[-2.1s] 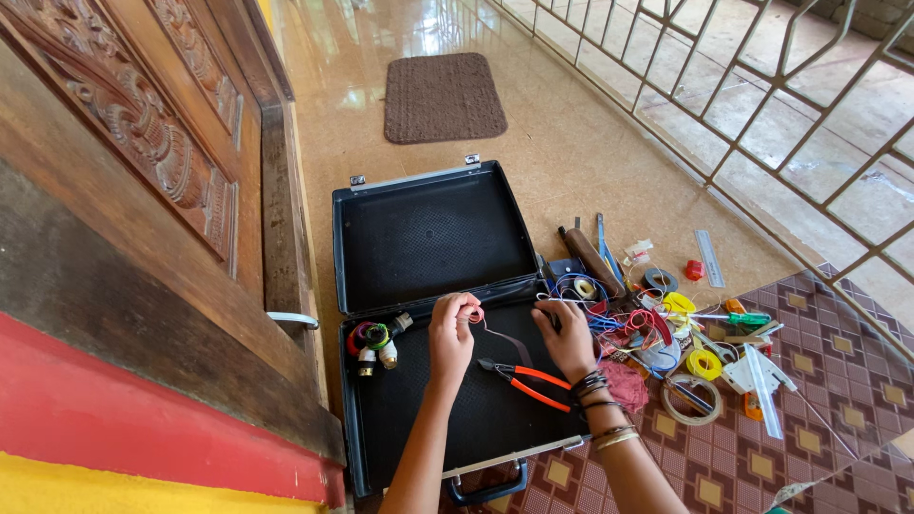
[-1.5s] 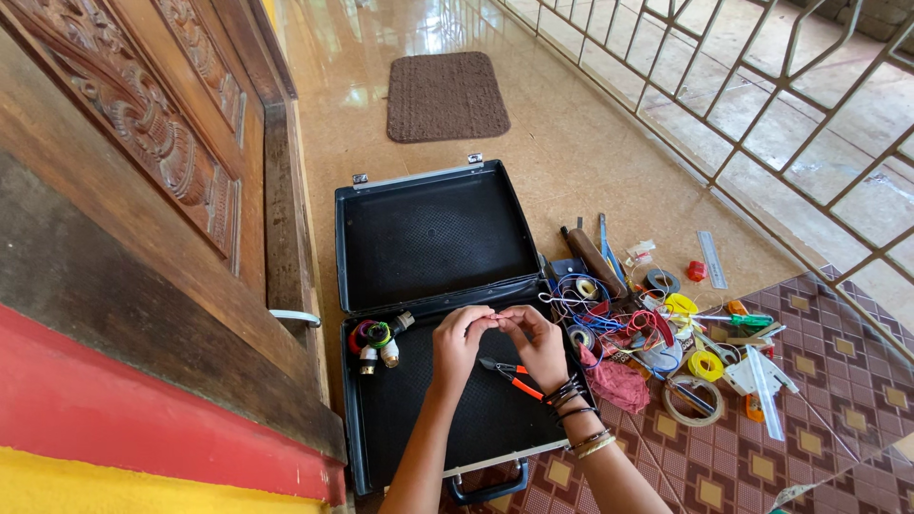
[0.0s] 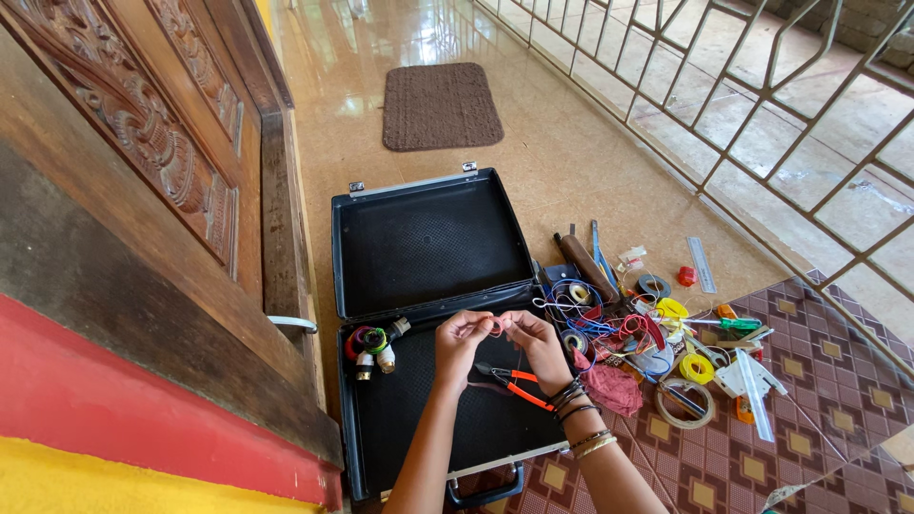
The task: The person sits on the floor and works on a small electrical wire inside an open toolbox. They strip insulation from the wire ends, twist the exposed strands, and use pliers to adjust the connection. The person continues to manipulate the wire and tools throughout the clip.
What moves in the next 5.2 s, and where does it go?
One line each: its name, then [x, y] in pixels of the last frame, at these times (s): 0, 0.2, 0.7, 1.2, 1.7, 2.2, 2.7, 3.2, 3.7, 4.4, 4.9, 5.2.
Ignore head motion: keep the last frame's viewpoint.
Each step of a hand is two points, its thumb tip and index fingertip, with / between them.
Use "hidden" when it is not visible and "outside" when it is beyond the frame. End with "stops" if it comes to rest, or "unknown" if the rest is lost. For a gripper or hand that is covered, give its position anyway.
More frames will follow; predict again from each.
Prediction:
small coil of pink wire: [498, 326] [499, 327] [485, 320] [492, 309] [490, 306] [477, 305] [465, 303] [494, 308] [499, 308] [491, 306] [496, 297] [494, 294]
left hand: [491, 320]/[493, 315] [494, 320]/[494, 318] [483, 314]/[482, 311] [490, 310]/[489, 306] [487, 307]/[487, 302] [469, 303]/[472, 300] [457, 299]/[463, 294] [490, 303]/[491, 296] [491, 305]/[493, 296] [486, 300]/[489, 299] [490, 290]/[489, 290] [491, 292]/[491, 290]
right hand: [506, 323]/[498, 322] [505, 325]/[496, 324] [508, 326]/[514, 313] [494, 316]/[494, 310] [509, 310]/[496, 317] [528, 295]/[509, 302] [521, 295]/[523, 278] [503, 299]/[502, 294] [505, 294]/[506, 298] [511, 292]/[509, 293] [501, 301]/[503, 297] [503, 301]/[502, 295]

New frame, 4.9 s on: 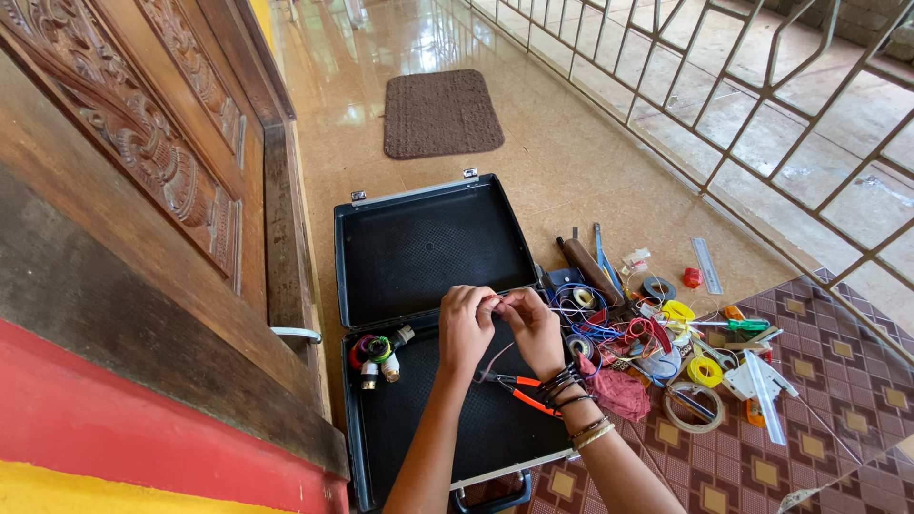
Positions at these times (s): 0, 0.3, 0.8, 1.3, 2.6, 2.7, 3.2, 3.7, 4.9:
small coil of pink wire: [498, 303] [496, 300] [487, 301] [499, 301] [495, 316] [500, 315] [514, 319] [491, 318] [506, 353]
left hand: [492, 296]/[491, 296] [493, 298]/[493, 296] [488, 301]/[492, 296] [495, 305]/[494, 294] [494, 314]/[495, 307] [498, 318]/[497, 311] [516, 322]/[513, 315] [487, 310]/[489, 309] [507, 358]/[502, 341]
right hand: [503, 307]/[505, 302] [506, 306]/[504, 301] [498, 313]/[494, 297] [504, 307]/[506, 298] [500, 328]/[502, 316] [504, 327]/[508, 316] [524, 322]/[517, 328] [542, 314]/[535, 327] [516, 351]/[515, 345]

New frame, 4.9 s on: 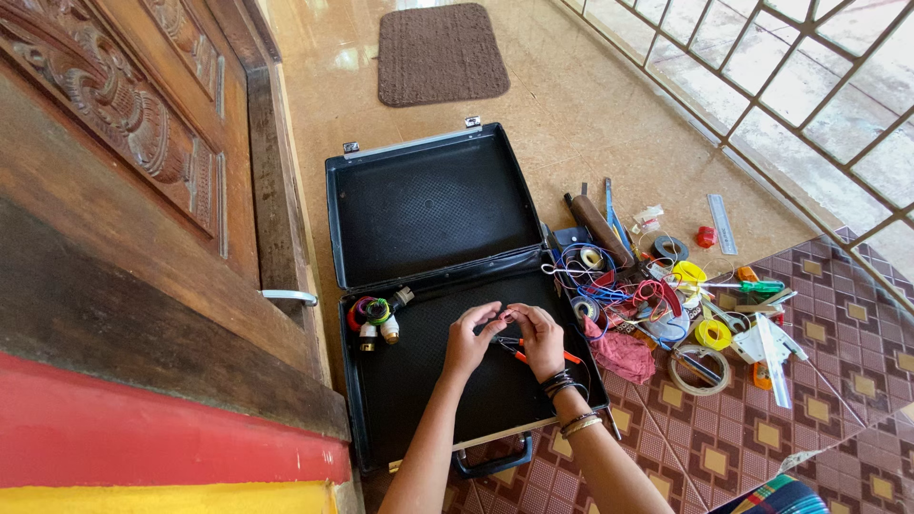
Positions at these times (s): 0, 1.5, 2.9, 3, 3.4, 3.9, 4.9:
small coil of pink wire: [504, 316] [507, 313] [498, 329] [502, 332] [500, 336] [497, 330] [499, 327]
left hand: [505, 320]/[500, 303] [497, 324]/[507, 307] [495, 333]/[496, 325] [494, 332]/[496, 325] [494, 333]/[498, 330] [490, 324]/[495, 322] [494, 326]/[495, 323]
right hand: [515, 314]/[513, 307] [512, 322]/[510, 314] [507, 331]/[506, 325] [511, 333]/[509, 326] [509, 326]/[507, 322] [509, 332]/[502, 321] [502, 341]/[498, 329]

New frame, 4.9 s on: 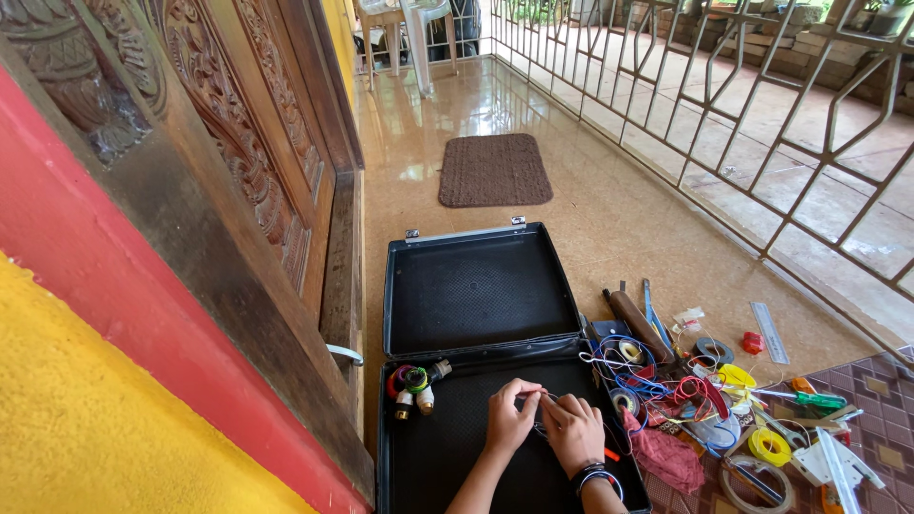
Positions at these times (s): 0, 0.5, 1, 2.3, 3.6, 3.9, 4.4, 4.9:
small coil of pink wire: [543, 394] [547, 396] [548, 398] [545, 399] [519, 382] [536, 389] [544, 399] [550, 404]
left hand: [538, 392]/[539, 389] [543, 394]/[546, 390] [543, 395]/[544, 393] [541, 392]/[543, 390] [515, 376]/[516, 383] [539, 392]/[538, 390] [541, 394]/[542, 392] [543, 398]/[547, 393]
right hand: [546, 410]/[542, 397] [548, 408]/[547, 399] [549, 409]/[550, 401] [555, 401]/[552, 403] [575, 392]/[573, 380] [546, 409]/[539, 387] [550, 401]/[549, 394] [555, 398]/[554, 397]

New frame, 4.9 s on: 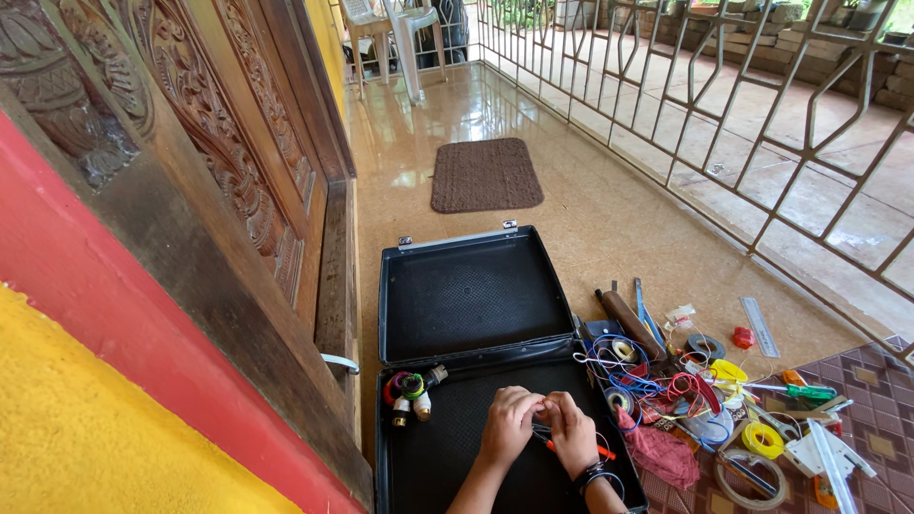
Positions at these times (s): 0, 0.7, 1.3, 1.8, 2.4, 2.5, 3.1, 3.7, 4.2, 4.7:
right hand: [549, 402]/[548, 401] [554, 399]/[554, 396] [551, 405]/[551, 397] [542, 406]/[547, 393] [545, 405]/[547, 396] [545, 408]/[546, 399] [545, 408]/[546, 398] [544, 410]/[552, 403] [552, 407]/[546, 401] [569, 391]/[557, 405]

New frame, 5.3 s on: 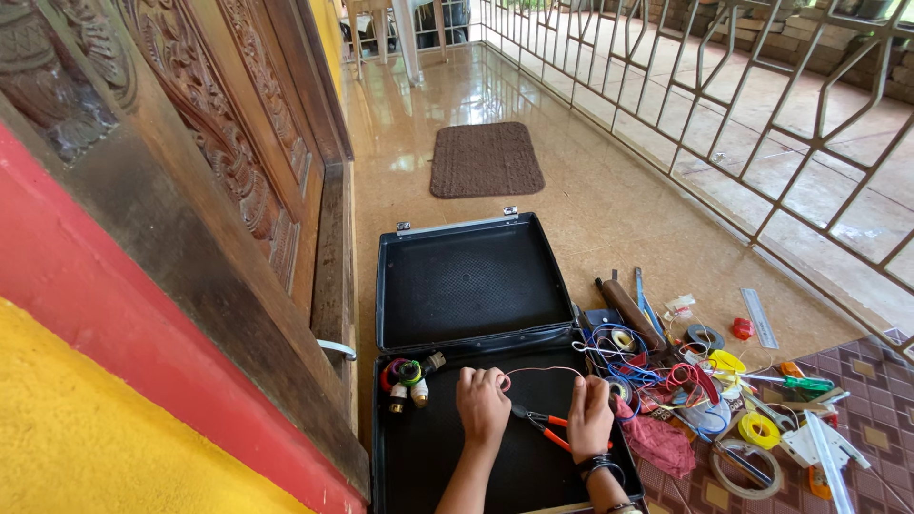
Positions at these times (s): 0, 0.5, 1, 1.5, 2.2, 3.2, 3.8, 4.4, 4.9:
small coil of pink wire: [504, 381] [533, 392] [540, 394] [542, 396] [543, 396] [534, 387] [539, 388] stops
left hand: [498, 379]/[500, 379] [526, 389]/[531, 386] [535, 388]/[537, 384] [540, 387]/[542, 383] [538, 387]/[544, 386] [533, 381]/[534, 379] [538, 386]/[539, 383] [545, 393]/[544, 384] [545, 389]/[541, 388]
right hand: [578, 379]/[583, 384] [541, 397]/[538, 388] [546, 393]/[551, 390] [550, 388]/[548, 387] [550, 391]/[542, 391] [541, 397]/[539, 388] [540, 400]/[542, 388] [545, 401]/[549, 395] [544, 400]/[551, 390]

